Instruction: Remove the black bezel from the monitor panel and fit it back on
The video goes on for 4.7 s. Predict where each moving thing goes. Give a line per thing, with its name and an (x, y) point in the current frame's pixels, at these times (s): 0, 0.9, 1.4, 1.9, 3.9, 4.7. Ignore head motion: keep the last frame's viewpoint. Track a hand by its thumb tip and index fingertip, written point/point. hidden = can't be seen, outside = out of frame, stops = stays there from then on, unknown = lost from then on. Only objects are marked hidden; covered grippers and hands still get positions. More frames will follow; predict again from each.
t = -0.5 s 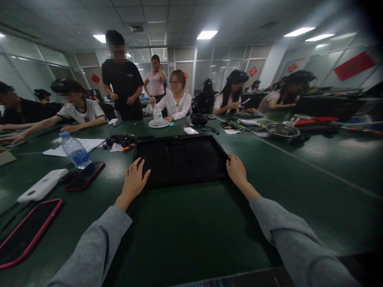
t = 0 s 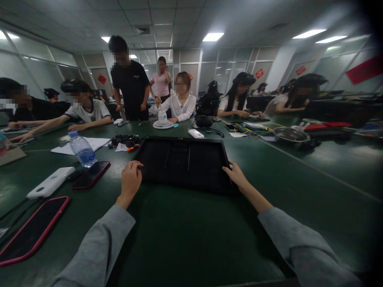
black rectangular monitor bezel: (181, 163) (233, 159) (288, 160) hidden (186, 146) (187, 145)
black monitor panel: (181, 163) (233, 160) (286, 159) stops
left hand: (137, 169)/(142, 166) (137, 173)/(140, 177) (137, 173)/(141, 178) (139, 174)/(142, 178) (140, 168)/(136, 164) (137, 166)/(133, 163)
right hand: (223, 167)/(225, 162) (273, 178)/(285, 174) (317, 186)/(359, 176) unknown

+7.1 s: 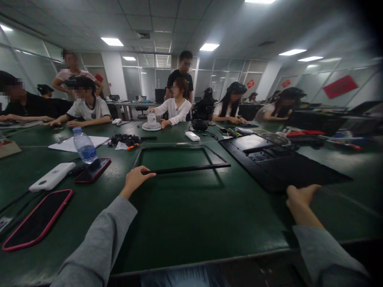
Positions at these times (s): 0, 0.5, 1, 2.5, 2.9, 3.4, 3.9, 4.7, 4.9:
black rectangular monitor bezel: (178, 157) (179, 143) (185, 131) (184, 157) stops
black monitor panel: (264, 161) (257, 163) (197, 161) (185, 159) stops
left hand: (154, 173)/(149, 172) (151, 166)/(146, 166) (149, 163)/(144, 162) (147, 166)/(142, 160) (140, 167)/(138, 165) stops

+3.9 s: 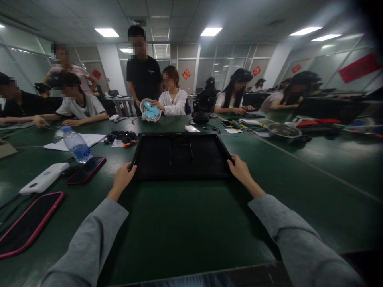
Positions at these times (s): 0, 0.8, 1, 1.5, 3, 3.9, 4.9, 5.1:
left hand: (136, 166)/(133, 164) (136, 167)/(134, 164) (135, 166)/(134, 163) (135, 166)/(134, 164) (137, 164)/(134, 169) (135, 163)/(131, 160) (149, 169)/(147, 161) (149, 170)/(148, 161)
right hand: (229, 160)/(229, 155) (229, 161)/(230, 155) (230, 161)/(230, 155) (230, 162)/(230, 156) (231, 158)/(230, 157) (231, 158)/(230, 157) (233, 155)/(239, 148) (226, 155)/(236, 142)

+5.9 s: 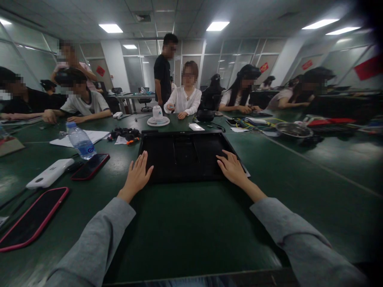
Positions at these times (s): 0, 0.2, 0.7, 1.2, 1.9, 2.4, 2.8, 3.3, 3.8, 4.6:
left hand: (152, 167)/(147, 152) (153, 167)/(151, 151) (153, 169)/(155, 161) (153, 168)/(153, 156) (152, 169)/(155, 161) (153, 168)/(155, 161) (153, 169)/(155, 161) (152, 168)/(155, 162) (152, 167)/(155, 159) (153, 167)/(152, 153)
right hand: (219, 162)/(216, 157) (219, 161)/(220, 150) (220, 161)/(227, 145) (220, 160)/(229, 145) (219, 161)/(227, 144) (218, 162)/(214, 156) (219, 161)/(218, 150) (217, 163)/(214, 156) (219, 161)/(227, 144) (228, 156)/(232, 142)

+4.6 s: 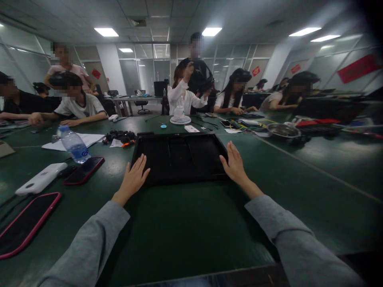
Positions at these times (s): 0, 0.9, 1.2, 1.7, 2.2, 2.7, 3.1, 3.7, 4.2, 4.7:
left hand: (148, 169)/(147, 156) (148, 170)/(150, 163) (147, 170)/(150, 163) (147, 170)/(149, 164) (141, 163)/(140, 151) (138, 162)/(127, 147) (142, 164)/(138, 150) (137, 163)/(134, 152) (143, 168)/(143, 161) (131, 162)/(121, 152)

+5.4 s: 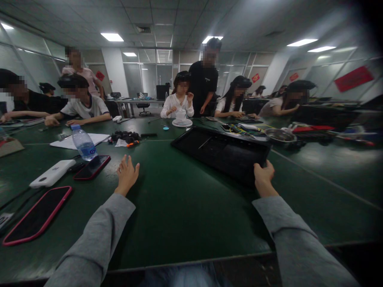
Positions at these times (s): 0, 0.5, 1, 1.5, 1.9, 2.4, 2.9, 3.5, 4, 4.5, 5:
black rectangular monitor bezel: (228, 156) (277, 154) (281, 143) (202, 140) (193, 148) (189, 141) (192, 146) (183, 158) (184, 162) (182, 161) (231, 106)
black monitor panel: (231, 157) (277, 155) stops
left hand: (138, 164)/(130, 157) (141, 166)/(134, 157) (141, 167)/(135, 158) (142, 162)/(134, 154) (140, 158)/(136, 154) (139, 158)/(139, 161) (144, 162)/(144, 161) (140, 168)/(140, 166) (140, 169)/(140, 166) (138, 161)/(139, 162) (134, 154)/(139, 155)

